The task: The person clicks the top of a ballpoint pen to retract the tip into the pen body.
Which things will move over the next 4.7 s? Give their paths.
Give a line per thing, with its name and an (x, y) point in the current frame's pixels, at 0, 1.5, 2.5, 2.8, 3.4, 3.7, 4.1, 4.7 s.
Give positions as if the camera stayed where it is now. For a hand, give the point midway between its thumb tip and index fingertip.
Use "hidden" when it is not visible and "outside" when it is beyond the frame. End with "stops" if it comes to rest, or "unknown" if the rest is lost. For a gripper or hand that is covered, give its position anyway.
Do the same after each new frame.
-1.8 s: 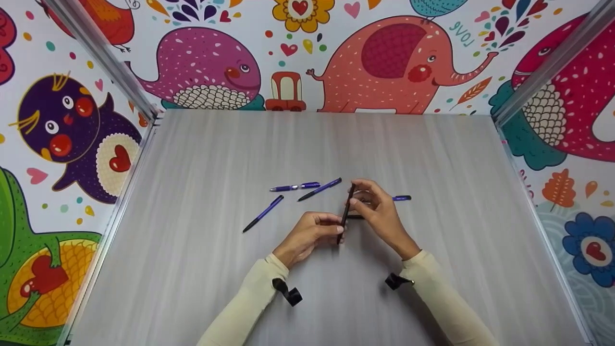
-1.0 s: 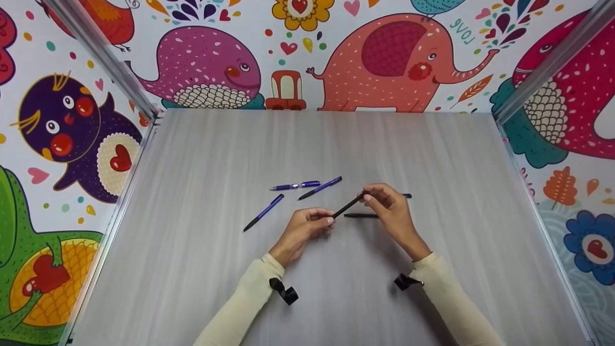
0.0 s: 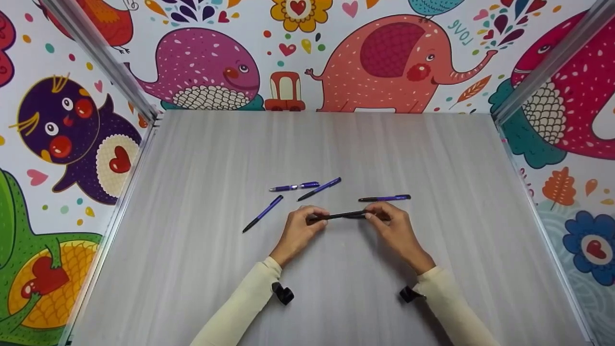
black ballpoint pen: (343, 215) (346, 229) stops
left hand: (327, 223) (329, 232) (329, 233) (329, 233) (328, 231) (323, 228) (313, 223) (290, 220)
right hand: (365, 218) (367, 236) (367, 239) (367, 238) (368, 234) (364, 227) (351, 217) (333, 210)

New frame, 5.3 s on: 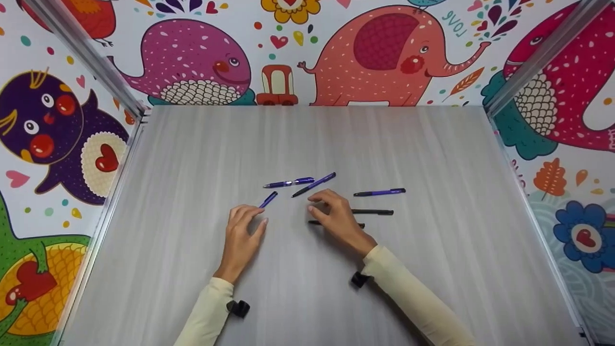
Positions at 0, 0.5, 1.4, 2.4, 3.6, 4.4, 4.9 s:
blue pen with black grip: (259, 208) (259, 208) (258, 210) (257, 210) (284, 199) (313, 189) (325, 188)
left hand: (265, 220) (254, 225) (251, 228) (251, 222) (278, 212) (306, 201) (320, 200)
right hand: (308, 209) (291, 210) (276, 209) (274, 202) (299, 192) (324, 184) (333, 178)

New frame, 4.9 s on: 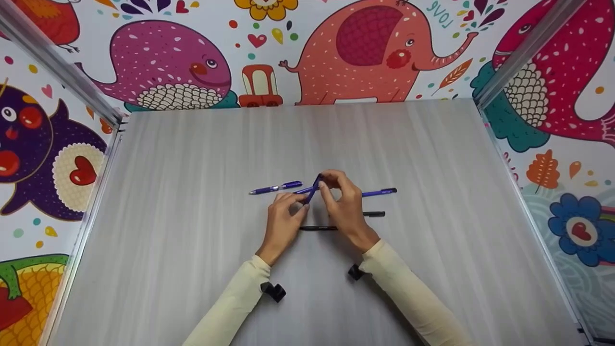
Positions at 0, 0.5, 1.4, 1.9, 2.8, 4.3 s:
blue pen with black grip: (311, 194) (317, 196) (325, 199) (326, 200) (331, 200) (357, 187)
left hand: (308, 205) (318, 208) (327, 211) (328, 212) (330, 212) (341, 196)
right hand: (319, 183) (318, 181) (323, 185) (324, 186) (337, 181) (379, 186)

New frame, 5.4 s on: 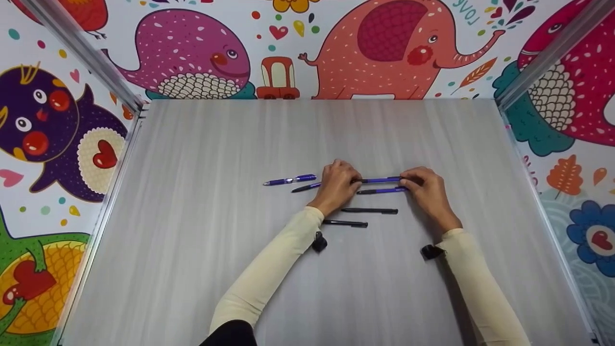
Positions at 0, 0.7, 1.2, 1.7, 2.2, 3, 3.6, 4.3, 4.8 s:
blue pen with black grip: (312, 186) (312, 186) (312, 186) (312, 186) (312, 186) (319, 183) (321, 183) (323, 183) (328, 183)
left hand: (362, 186) (363, 184) (354, 181) (343, 184) (327, 188) (312, 190) (313, 190) (313, 189) (319, 194)
right hand: (401, 183) (401, 183) (402, 181) (386, 182) (362, 184) (344, 185) (340, 185) (339, 186) (345, 181)

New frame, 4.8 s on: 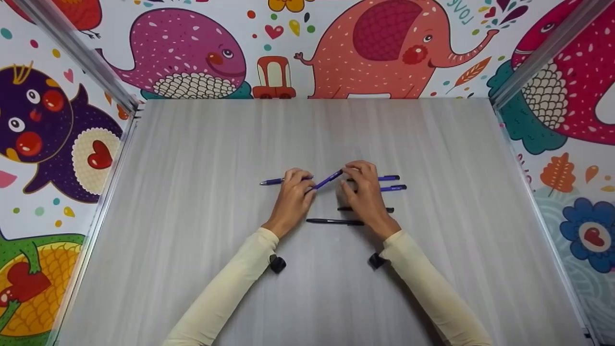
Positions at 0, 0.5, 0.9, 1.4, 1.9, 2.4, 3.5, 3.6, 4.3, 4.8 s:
blue pen with black grip: (324, 182) (332, 187) (333, 191) (335, 192) (339, 193) (340, 197) (341, 198) (341, 198) (342, 201) (343, 196)
left hand: (316, 193) (328, 199) (334, 200) (338, 202) (343, 204) (345, 207) (345, 207) (345, 207) (344, 209) (341, 209)
right hand: (341, 180) (344, 176) (339, 179) (338, 181) (339, 181) (339, 184) (342, 183) (342, 184) (352, 178) (360, 176)

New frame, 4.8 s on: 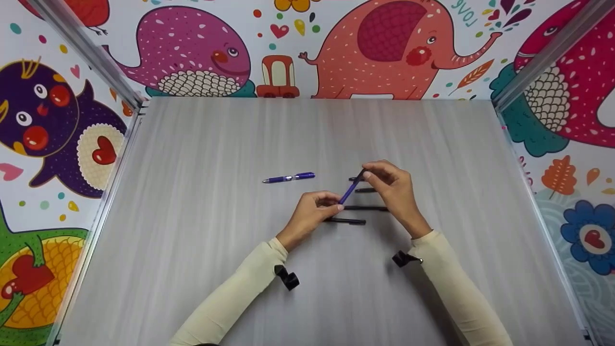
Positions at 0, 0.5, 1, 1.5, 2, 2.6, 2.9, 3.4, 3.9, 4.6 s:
blue pen with black grip: (347, 193) (347, 188) (347, 180) (349, 177) (352, 172) stops
left hand: (343, 208) (336, 202) (334, 189) (336, 185) (337, 178) (340, 173) (341, 174) (341, 174) (337, 173) (326, 174)
right hand: (363, 175) (371, 178) (375, 178) (377, 179) (376, 177) (378, 175) (378, 176) (379, 175) (379, 174) (366, 173)

